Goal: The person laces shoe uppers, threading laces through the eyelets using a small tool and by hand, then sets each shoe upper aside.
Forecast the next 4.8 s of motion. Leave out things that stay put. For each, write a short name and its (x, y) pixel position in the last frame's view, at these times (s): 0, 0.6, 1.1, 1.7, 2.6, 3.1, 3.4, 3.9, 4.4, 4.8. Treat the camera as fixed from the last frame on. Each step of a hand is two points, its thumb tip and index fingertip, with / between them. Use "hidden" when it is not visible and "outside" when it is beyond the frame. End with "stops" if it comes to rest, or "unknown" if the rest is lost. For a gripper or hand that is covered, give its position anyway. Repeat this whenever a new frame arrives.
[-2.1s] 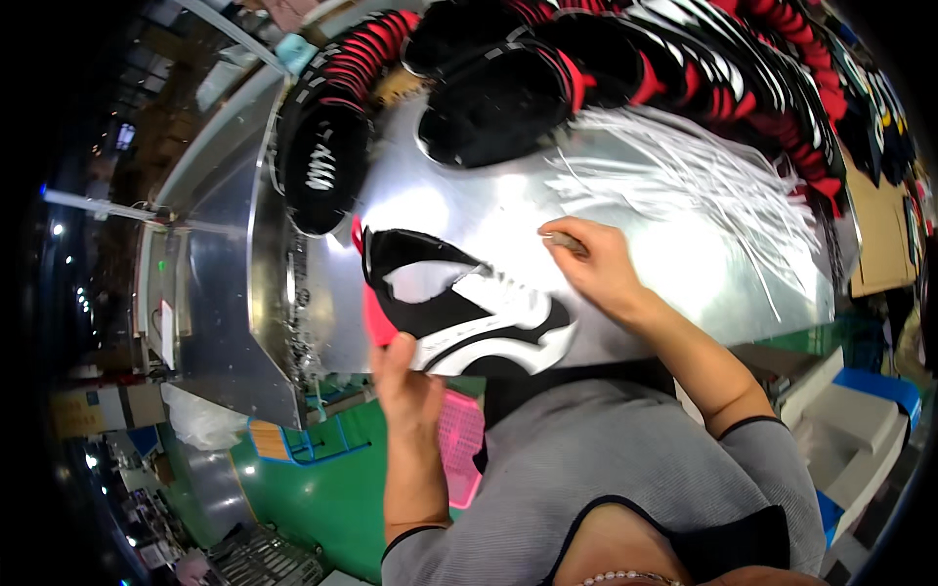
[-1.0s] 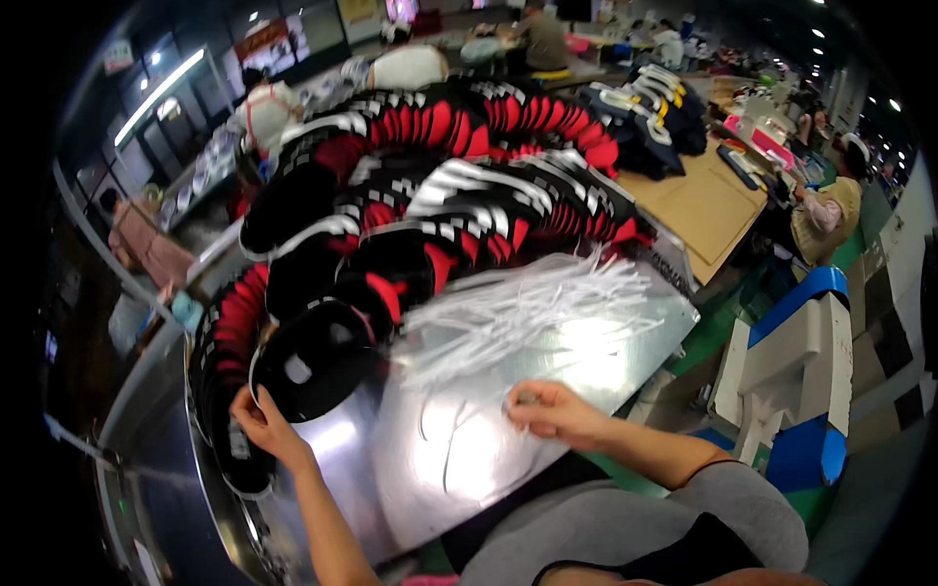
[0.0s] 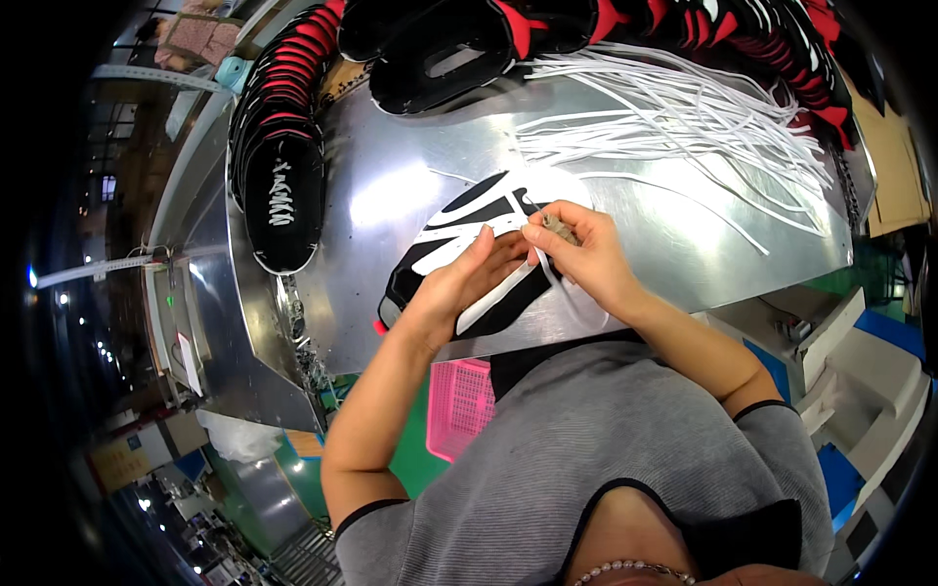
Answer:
black, white and red shoe upper: (487, 252) (483, 254) (482, 255) (470, 255) (437, 212) (347, 192) (493, 248) (495, 265) (497, 258) (511, 253)
small lacing hook tool: (555, 227) (569, 257) (564, 250) (633, 212) (541, 233) (677, 337) (631, 256) (551, 182) (576, 272) (578, 252)
white shoelace: (539, 256) (531, 253) (534, 264) (523, 272) (493, 234) (469, 248) (594, 275) (551, 244) (549, 254) (560, 238)
left hand: (485, 219)/(527, 243) (516, 244)/(519, 239) (522, 249)/(526, 235) (497, 251)/(516, 248) (473, 270)/(465, 251) (357, 274)/(335, 253) (519, 278)/(509, 263) (539, 259)/(517, 267) (535, 246)/(510, 263) (546, 270)/(541, 254)
right hand: (526, 232)/(525, 237) (543, 265)/(547, 266) (558, 252)/(557, 241) (595, 233)/(600, 195) (507, 254)/(512, 242) (660, 341)/(660, 334) (601, 273)/(594, 265) (532, 192)/(532, 176) (572, 276)/(576, 268) (575, 267)/(585, 246)

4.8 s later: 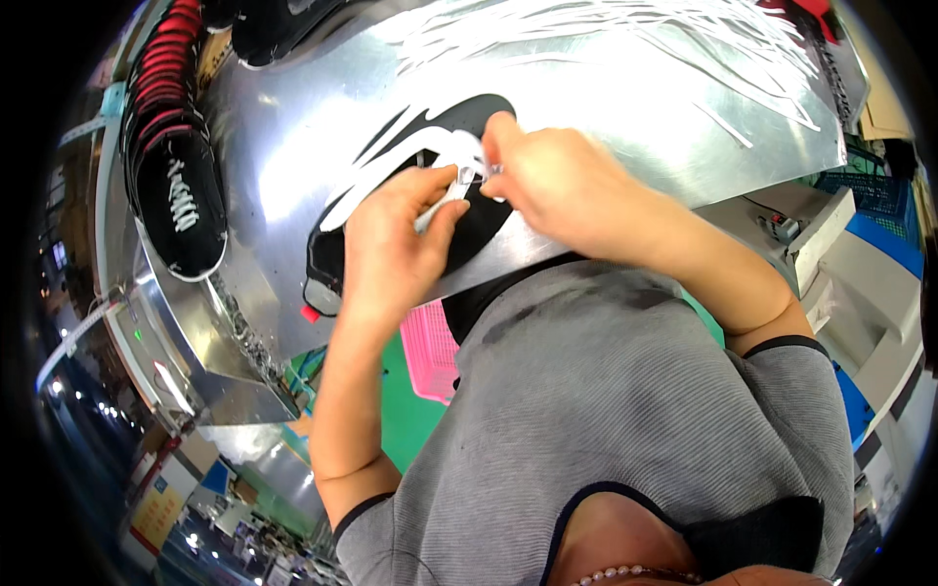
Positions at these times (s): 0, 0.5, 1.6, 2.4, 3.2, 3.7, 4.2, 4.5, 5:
black, white and red shoe upper: (415, 190) (430, 206) (400, 213) (411, 209) (414, 191) (420, 199) (422, 194) stops
small lacing hook tool: (494, 170) hidden (536, 123) (547, 117) (586, 117) (491, 123) (494, 146) (480, 155) (478, 107)
white shoelace: (466, 158) hidden (477, 247) (389, 207) (467, 183) (469, 163) (471, 178) (478, 184) (478, 183)
left hand: (457, 202)/(447, 184) (437, 214)/(435, 190) (463, 221)/(468, 225) (276, 259)/(273, 253) (412, 187)/(408, 180) (410, 134)/(444, 167) (439, 154)/(430, 152) (445, 170)/(448, 180) (428, 179)/(441, 190)
right hand: (493, 190)/(501, 162) (453, 215)/(439, 164) (484, 166)/(513, 112) (503, 142)/(525, 120) (532, 141)/(525, 118) (460, 144)/(459, 115) (472, 159)/(476, 129) (479, 158)/(486, 150) (470, 121)/(477, 114)

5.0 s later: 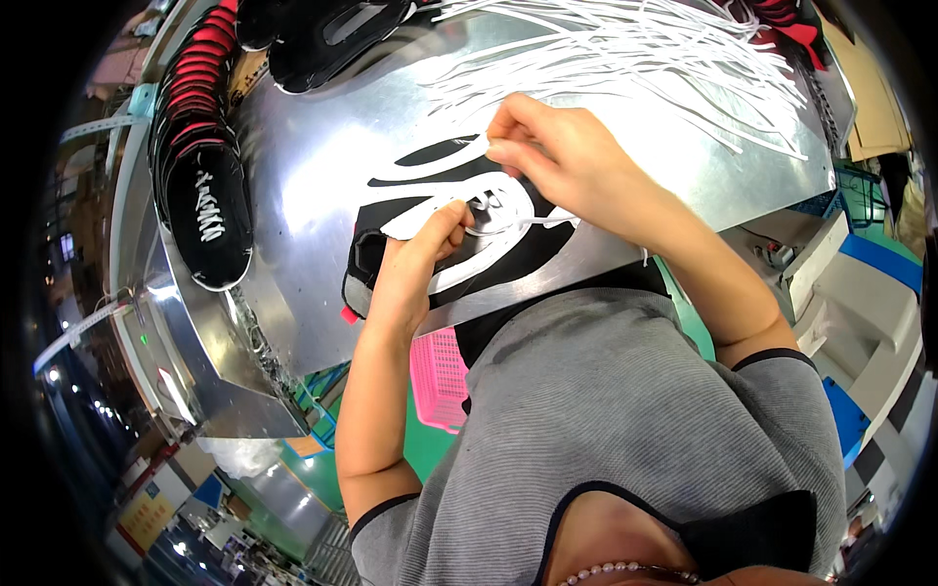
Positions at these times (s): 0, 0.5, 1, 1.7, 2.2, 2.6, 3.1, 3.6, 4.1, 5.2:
black, white and red shoe upper: (457, 223) (458, 222) (462, 227) (465, 224) (449, 225) (446, 226) (471, 237) (461, 258) (453, 258) (475, 219)
small lacing hook tool: (506, 144) (490, 134) (483, 130) (529, 254) (508, 250) (488, 247) (509, 148) (487, 203) (504, 230) (536, 134)
white shoelace: (503, 212) (469, 193) (499, 207) (500, 209) (483, 200) (491, 214) (504, 238) (499, 256) (494, 261) (512, 212)
left hand: (458, 206)/(469, 217) (349, 314)/(343, 299) (474, 253)/(461, 256) (486, 252)/(463, 246) (487, 254)/(480, 242) (494, 275)/(492, 273) (501, 282)/(492, 283) (474, 248)/(427, 228) (466, 254)/(427, 231) (446, 237)/(423, 188)
right hand: (499, 156)/(505, 150) (480, 142)/(484, 124) (480, 137)/(482, 118) (521, 261)/(529, 245) (497, 244)/(500, 231) (500, 256)/(476, 243) (495, 183)/(480, 166) (463, 229)/(459, 214) (496, 241)/(494, 215) (523, 153)/(530, 137)

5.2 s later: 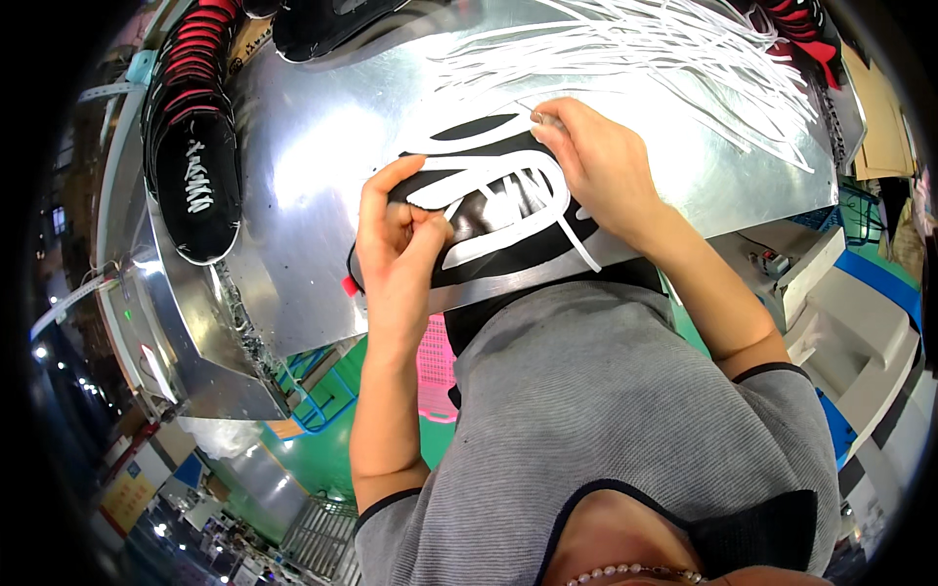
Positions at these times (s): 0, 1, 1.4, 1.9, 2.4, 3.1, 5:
black, white and red shoe upper: (476, 202) (467, 154) (459, 167) (454, 175) (454, 167) (451, 181) (460, 211)
small lacing hook tool: (547, 120) (587, 202) (582, 205) (551, 155) (546, 146) (511, 181) (505, 148)
white shoelace: (516, 198) (536, 166) (512, 162) (500, 155) (501, 147) (483, 152) (511, 212)
left hand: (446, 219)/(425, 166) (517, 221)/(521, 203) (479, 197)/(476, 178) (488, 207)/(477, 180) (500, 192)/(476, 176) (496, 204)/(476, 193) (482, 188)/(438, 165)
right hand: (532, 138)/(539, 123) (547, 215)/(548, 208) (540, 225)/(548, 213) (516, 169)/(517, 158) (521, 156)/(528, 132) (509, 187)/(521, 172) (484, 166)/(484, 152)

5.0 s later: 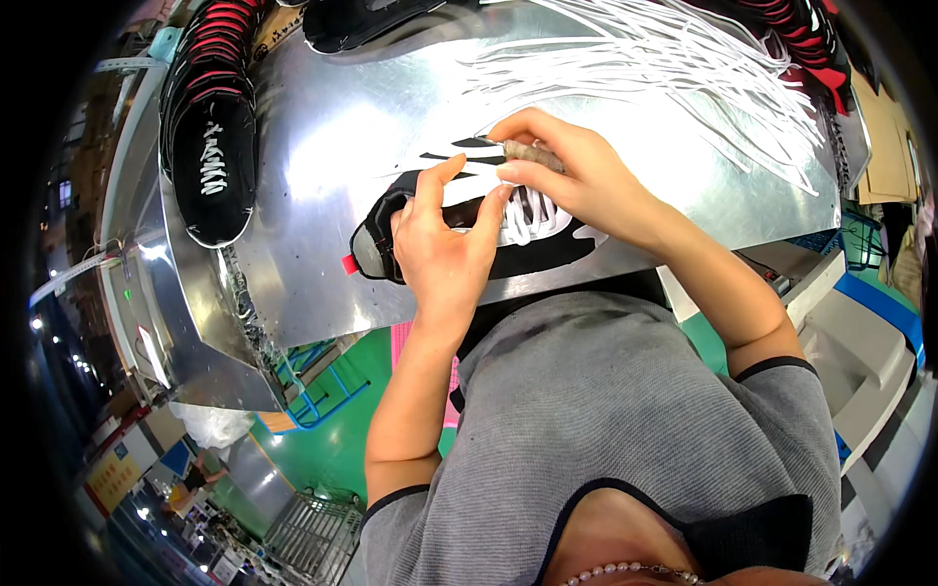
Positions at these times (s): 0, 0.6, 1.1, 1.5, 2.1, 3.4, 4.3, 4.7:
black, white and red shoe upper: (481, 212) (489, 216) (501, 214) (489, 214) (497, 204) (479, 203) (490, 203) (502, 208)
small lacing hook tool: (531, 154) (549, 153) (563, 153) (542, 234) (613, 233) hidden (560, 239) (555, 247)
white shoelace: (531, 217) (509, 245) (533, 213) (515, 233) (518, 195) (500, 185) (513, 187) (536, 201)
left hand: (504, 191)/(461, 166) (486, 209)/(474, 171) (504, 206)/(468, 149) (511, 229)/(495, 171) (475, 227)/(448, 180) (509, 252)/(501, 229) (505, 248)/(497, 227) (512, 254)/(507, 229)
right hand: (509, 170)/(509, 156) (507, 210)/(505, 176) (536, 166)/(537, 147) (533, 226)/(516, 215) (569, 250)/(560, 238) (517, 234)/(529, 232) (550, 243)/(552, 236) (554, 241)/(563, 223)

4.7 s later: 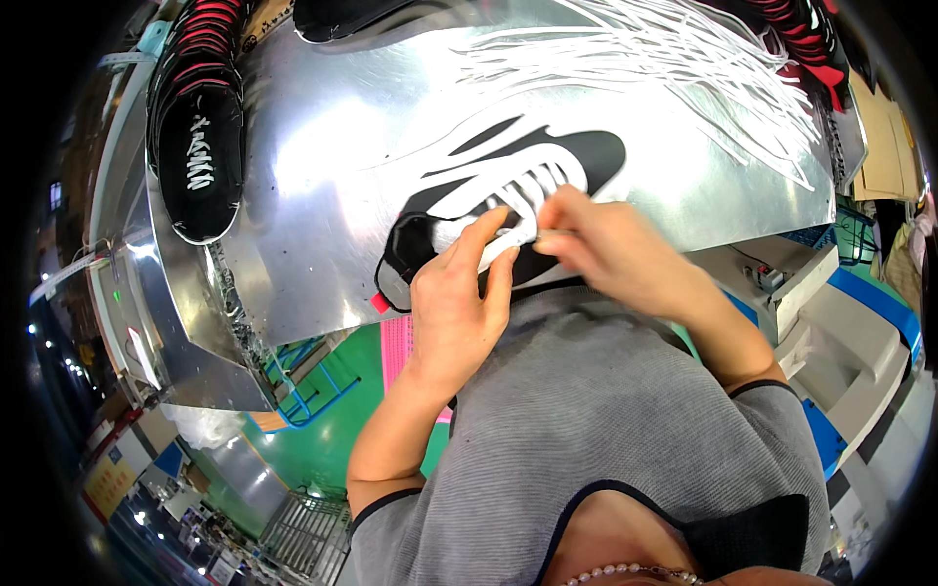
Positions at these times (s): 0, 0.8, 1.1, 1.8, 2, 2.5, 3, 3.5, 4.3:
black, white and red shoe upper: (495, 198) (483, 234) (352, 262) (207, 161) stops
black, white and red shoe upper: (356, 16) (356, 16) (356, 16) (356, 16) outside (383, 124) (404, 200) (414, 168) (413, 195)
small lacing hook tool: (550, 237) (556, 149) (454, 163) (416, 193) (426, 347) (612, 137) (478, 137) (526, 163) (527, 184)
white shoelace: (531, 190) (529, 228) (432, 242) (201, 157) stops
white shoelace: hidden hidden hidden (353, 208) (427, 205) (595, 214) (527, 243) (512, 208) (497, 233)
left hand: (506, 245)/(501, 219) (464, 326)/(434, 294) (295, 339)/(277, 274) (291, 62)/(251, 60) outside (283, 212)/(285, 156) (390, 212)/(371, 199) (435, 161)/(473, 154) (460, 184)/(471, 171)
right hand: (549, 232)/(558, 213) (526, 162)/(528, 142) (428, 177)/(428, 170) (394, 241)/(383, 230) (411, 416)/(380, 395) (588, 141)/(573, 139) (450, 148)/(456, 139) (488, 166)/(486, 168) (510, 190)/(509, 176)

